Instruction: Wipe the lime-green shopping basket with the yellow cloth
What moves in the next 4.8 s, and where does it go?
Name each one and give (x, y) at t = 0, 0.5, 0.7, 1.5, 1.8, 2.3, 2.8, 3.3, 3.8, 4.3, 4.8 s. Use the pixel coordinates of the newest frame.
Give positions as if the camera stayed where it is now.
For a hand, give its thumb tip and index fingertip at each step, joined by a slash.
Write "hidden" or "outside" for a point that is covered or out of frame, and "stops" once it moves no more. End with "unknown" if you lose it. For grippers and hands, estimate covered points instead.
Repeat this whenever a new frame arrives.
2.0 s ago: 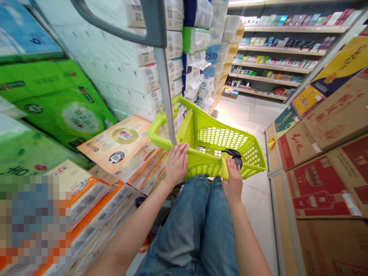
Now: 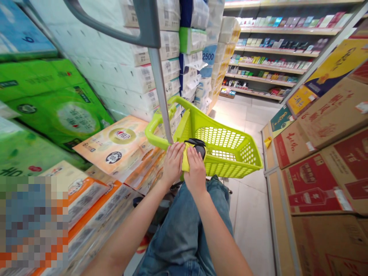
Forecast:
yellow and dark grey cloth: (193, 152) (229, 161) (209, 156) (214, 158) (201, 154) (213, 158) (222, 159) (193, 151) (224, 159) (206, 155) (210, 156)
right hand: (192, 167)/(189, 148) (223, 177)/(225, 157) (205, 171)/(204, 151) (209, 172)/(210, 152) (200, 170)/(196, 151) (209, 173)/(208, 152) (219, 177)/(217, 157) (192, 167)/(188, 148) (217, 172)/(217, 153) (205, 171)/(202, 151) (205, 170)/(205, 151)

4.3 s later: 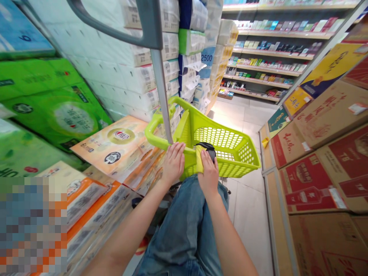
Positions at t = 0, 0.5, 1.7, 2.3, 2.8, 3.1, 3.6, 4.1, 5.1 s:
yellow and dark grey cloth: (205, 155) (209, 156) (195, 151) (198, 153) (224, 160) (203, 154) (223, 160) (193, 151) (209, 156)
right hand: (204, 171)/(201, 151) (204, 170)/(204, 151) (195, 168)/(191, 149) (197, 170)/(195, 150) (220, 176)/(219, 157) (199, 170)/(198, 150) (219, 176)/(217, 157) (193, 167)/(188, 148) (208, 173)/(205, 154)

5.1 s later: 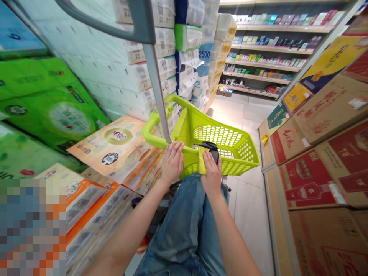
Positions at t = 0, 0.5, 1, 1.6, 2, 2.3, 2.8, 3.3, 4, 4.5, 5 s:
yellow and dark grey cloth: (208, 155) (194, 152) (224, 158) (206, 154) (204, 154) (201, 153) (218, 156) (221, 155) (264, 177) (259, 185) (230, 176)
lime-green wheeled shopping basket: (205, 141) (205, 141) (205, 142) (204, 142) (205, 142) (205, 142) (207, 143) (216, 145) (215, 145) (210, 148) (203, 149)
left hand: (181, 155)/(185, 143) (181, 156)/(185, 143) (182, 155)/(185, 143) (181, 155)/(185, 143) (181, 155)/(185, 143) (181, 155)/(185, 143) (184, 153)/(187, 141) (190, 144)/(193, 137) (230, 170)/(235, 160) (223, 176)/(230, 167) (216, 181)/(225, 171)
right hand: (207, 172)/(203, 153) (195, 167)/(191, 148) (220, 173)/(218, 154) (207, 170)/(202, 150) (202, 167)/(199, 149) (202, 167)/(197, 149) (217, 168)/(214, 151) (219, 169)/(218, 152) (260, 189)/(260, 171) (257, 203)/(258, 183) (228, 192)/(227, 171)

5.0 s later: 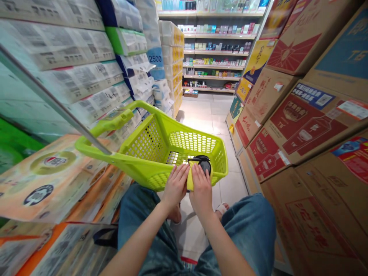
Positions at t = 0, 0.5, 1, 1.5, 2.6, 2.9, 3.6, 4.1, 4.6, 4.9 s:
yellow and dark grey cloth: (198, 169) (227, 174) (207, 173) (204, 172) (205, 175) (228, 177) (224, 177) (200, 173) (222, 176) (199, 174)
left hand: (186, 179)/(193, 166) (186, 179)/(193, 166) (185, 184)/(191, 167) stops
right hand: (199, 186)/(194, 166) (223, 193)/(223, 170) (209, 191)/(203, 170) (202, 189)/(198, 167) (206, 193)/(199, 172) (226, 197)/(223, 174) (223, 196)/(219, 173) (200, 191)/(193, 169) (218, 193)/(218, 170) (197, 189)/(192, 168)

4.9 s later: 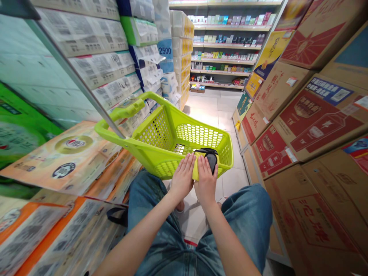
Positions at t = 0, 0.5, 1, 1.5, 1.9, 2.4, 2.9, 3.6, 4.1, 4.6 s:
yellow and dark grey cloth: (205, 163) (232, 167) (215, 165) (205, 162) (232, 167) (206, 162) (218, 164) (231, 167) (217, 165) (207, 163)
right hand: (202, 177)/(198, 157) (227, 183)/(227, 162) (215, 181)/(210, 161) (204, 179)/(200, 158) (230, 184)/(228, 164) (205, 178)/(200, 158) (213, 180)/(212, 159) (225, 184)/(227, 162) (217, 182)/(213, 161) (207, 178)/(203, 157)

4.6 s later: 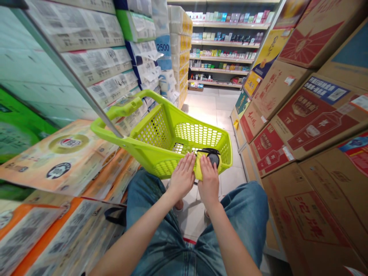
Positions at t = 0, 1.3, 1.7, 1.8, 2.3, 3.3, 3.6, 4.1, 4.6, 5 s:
yellow and dark grey cloth: (206, 162) (233, 167) (204, 161) (206, 162) (221, 164) (204, 161) (222, 166) (205, 161) (231, 167) (204, 161)
right hand: (205, 177)/(202, 157) (231, 184)/(228, 163) (202, 177)/(196, 158) (205, 178)/(199, 159) (216, 180)/(215, 159) (202, 178)/(197, 157) (222, 183)/(218, 162) (204, 178)/(199, 157) (229, 185)/(228, 163) (203, 178)/(198, 157)

